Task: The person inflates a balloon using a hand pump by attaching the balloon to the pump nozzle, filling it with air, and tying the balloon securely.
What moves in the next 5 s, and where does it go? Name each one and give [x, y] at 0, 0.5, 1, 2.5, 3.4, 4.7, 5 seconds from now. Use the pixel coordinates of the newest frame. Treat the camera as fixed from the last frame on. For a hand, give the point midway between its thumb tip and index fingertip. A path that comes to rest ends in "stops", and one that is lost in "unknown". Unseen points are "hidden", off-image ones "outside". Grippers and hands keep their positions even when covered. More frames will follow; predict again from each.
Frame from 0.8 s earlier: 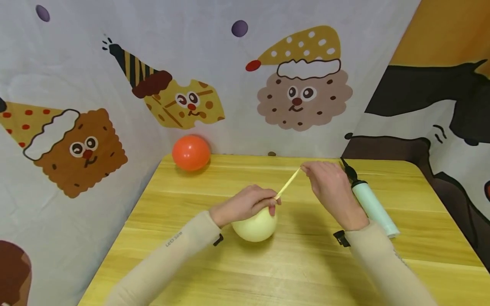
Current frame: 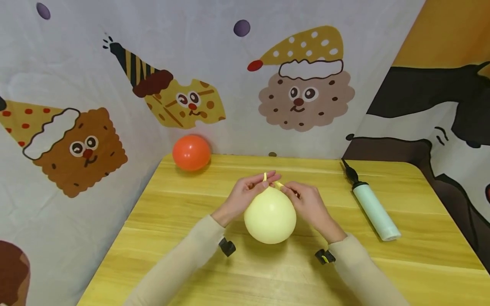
pale yellow balloon: [270, 216] [259, 199] [260, 195] [265, 232] [267, 231] [269, 231] [274, 226]
left hand: [275, 178] [275, 192] [275, 195] [273, 201] [273, 199] [280, 195] [279, 193]
right hand: [282, 191] [280, 201] [279, 207] [275, 200] [275, 201] [285, 203] [288, 195]

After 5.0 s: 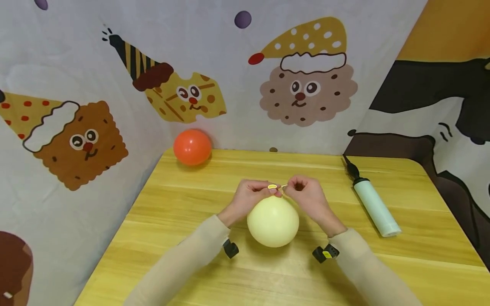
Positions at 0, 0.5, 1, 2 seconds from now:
pale yellow balloon: [273, 221] [269, 226] [265, 229] [265, 225]

